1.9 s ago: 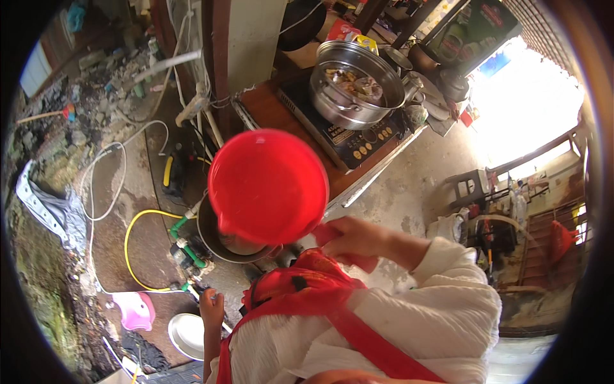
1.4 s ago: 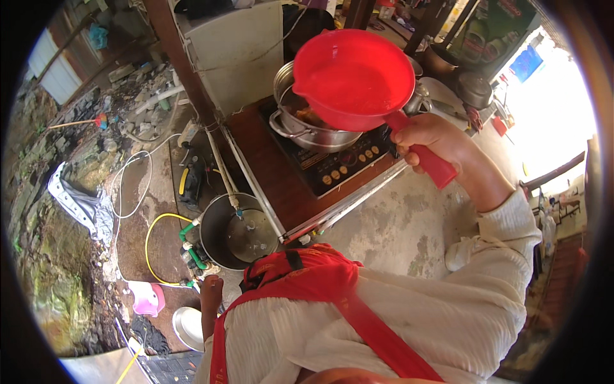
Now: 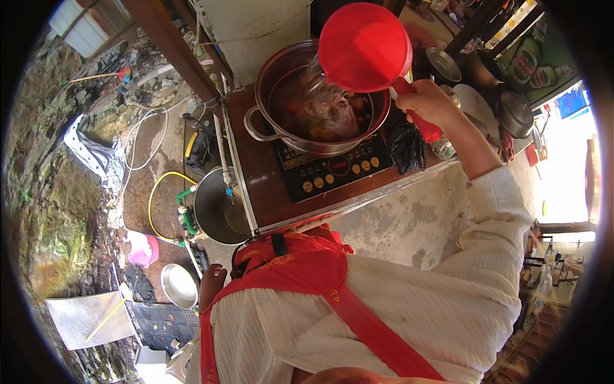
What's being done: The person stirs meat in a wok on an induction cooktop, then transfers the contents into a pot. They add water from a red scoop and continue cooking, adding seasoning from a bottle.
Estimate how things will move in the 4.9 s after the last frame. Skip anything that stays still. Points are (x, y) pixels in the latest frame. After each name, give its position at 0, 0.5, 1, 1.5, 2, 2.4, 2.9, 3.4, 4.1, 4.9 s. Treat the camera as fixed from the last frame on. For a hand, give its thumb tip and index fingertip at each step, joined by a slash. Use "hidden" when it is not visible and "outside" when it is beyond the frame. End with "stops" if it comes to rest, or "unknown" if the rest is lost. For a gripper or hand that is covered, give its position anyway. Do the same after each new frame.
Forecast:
red plastic water scoop: (365, 48) (356, 46) (324, 38) (199, 226) (230, 198) (230, 192) (231, 197) stops
left hand: (221, 271)/(219, 268) (219, 279)/(217, 277) (193, 272)/(192, 268) (175, 254)/(174, 247) (237, 206)/(237, 197) (237, 207)/(236, 200) (245, 198)/(241, 196) (247, 193)/(242, 193) stops
right hand: (397, 102)/(403, 108) (400, 103)/(407, 94) (328, 130)/(333, 128) (206, 249)/(208, 251) (231, 225)/(233, 227) (233, 224)/(237, 225) stops

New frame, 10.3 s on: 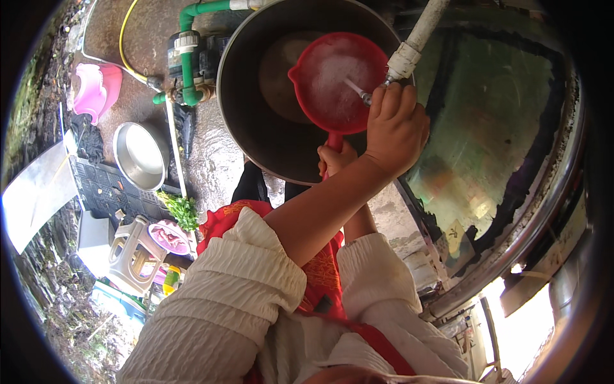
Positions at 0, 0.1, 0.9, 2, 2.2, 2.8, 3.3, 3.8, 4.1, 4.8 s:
red plastic water scoop: (340, 83) (339, 83) (335, 79) (306, 267) outside hidden hidden hidden hidden hidden
left hand: (424, 121)/(419, 112) (424, 122)/(419, 112) (401, 143)/(421, 136) (181, 241)/(180, 222) (169, 226)/(168, 207) (232, 249)/(225, 228) (310, 299)/(303, 281) (314, 308)/(304, 290) (313, 308)/(302, 291) (307, 308)/(298, 293)
right hand: (319, 147)/(325, 149) (319, 146)/(325, 147) (319, 146)/(321, 139) (301, 349)/(310, 327) outside unknown

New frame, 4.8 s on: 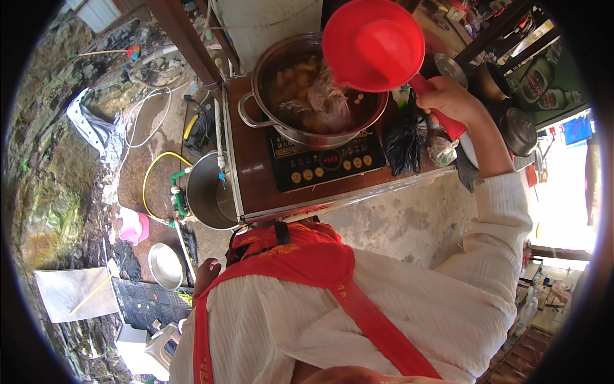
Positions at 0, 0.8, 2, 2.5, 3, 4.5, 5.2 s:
red plastic water scoop: (374, 45) (367, 48) (451, 286) (506, 194) (498, 132) stops
black plastic bag: (406, 137) (406, 137) (406, 137) (406, 137) (407, 147) (412, 157) (421, 149)
left hand: (218, 264)/(216, 261) (220, 269)/(218, 265) (284, 231)/(282, 227) (335, 226)/(332, 219) (408, 139)/(412, 130) (406, 159)/(407, 154) (431, 189)/(428, 178)
right hand: (419, 103)/(422, 105) (420, 103)/(427, 92) (444, 292)/(436, 293) (495, 210)/(489, 212) (498, 145)/(494, 147) (422, 134)/(421, 129) (434, 106)/(430, 107)

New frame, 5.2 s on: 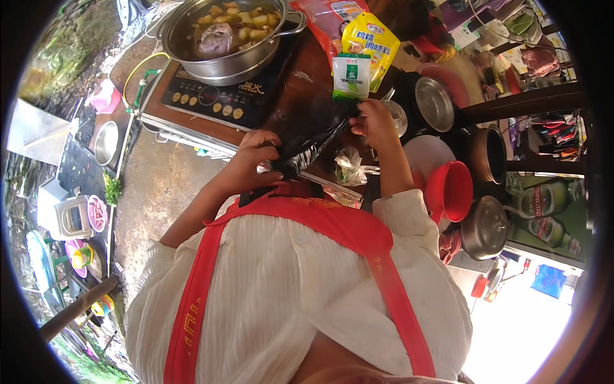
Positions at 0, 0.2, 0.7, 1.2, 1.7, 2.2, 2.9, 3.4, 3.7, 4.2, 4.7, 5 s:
black plastic bag: (309, 139) (308, 140) (307, 126) (297, 148) (291, 144) (295, 135) (304, 144) (290, 143) (288, 156) (298, 170) (296, 159) (291, 158)
left hand: (274, 179)/(274, 163) (274, 187)/(276, 175) (269, 181)/(279, 173) (265, 179)/(276, 169) (273, 179)/(283, 167) (274, 181)/(278, 164) (273, 150)/(287, 127) (308, 132)/(313, 157) (300, 119)/(312, 136) (292, 154)/(299, 150) (270, 157)/(271, 158) (264, 180)/(267, 177)
right hand: (358, 104)/(357, 105) (345, 112)/(341, 113) (293, 142)/(293, 137) (309, 126)/(308, 126) (300, 103)/(303, 115) outside (340, 132)/(337, 115) (311, 148)/(305, 127) (323, 143)/(326, 138) (307, 151)/(295, 121) (317, 138)/(318, 134) (321, 144)/(323, 141)

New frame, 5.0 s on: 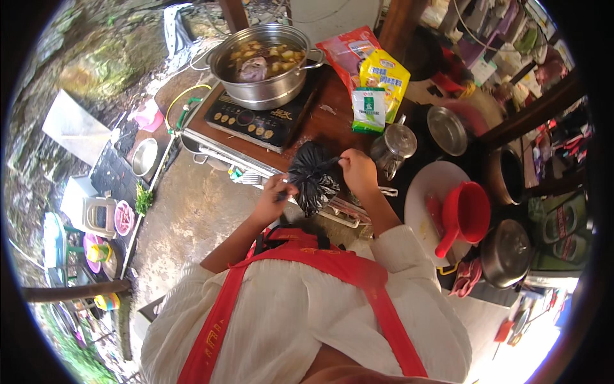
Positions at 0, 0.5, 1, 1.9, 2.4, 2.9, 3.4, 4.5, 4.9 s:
black plastic bag: (313, 178) (267, 217) (248, 218) hidden hidden hidden hidden hidden hidden
small clear bag of spices: (367, 190) (363, 187) (270, 242) (322, 189) hidden hidden hidden hidden (288, 185)
left hand: (286, 195)/(290, 192) (247, 210)/(252, 210) (254, 233)/(257, 232) (260, 269)/(259, 266) (234, 267)/(236, 265) (194, 235)/(196, 233) (186, 219)/(188, 218) (200, 217)/(204, 215) (207, 261)/(209, 259)
right hand: (338, 163)/(340, 160) (360, 197)/(368, 185) (270, 237)/(277, 229) (321, 181)/(333, 176) (297, 253)/(302, 246) (260, 200)/(265, 189) (259, 177)/(260, 165) (257, 229)/(266, 223) (269, 207)/(274, 205)

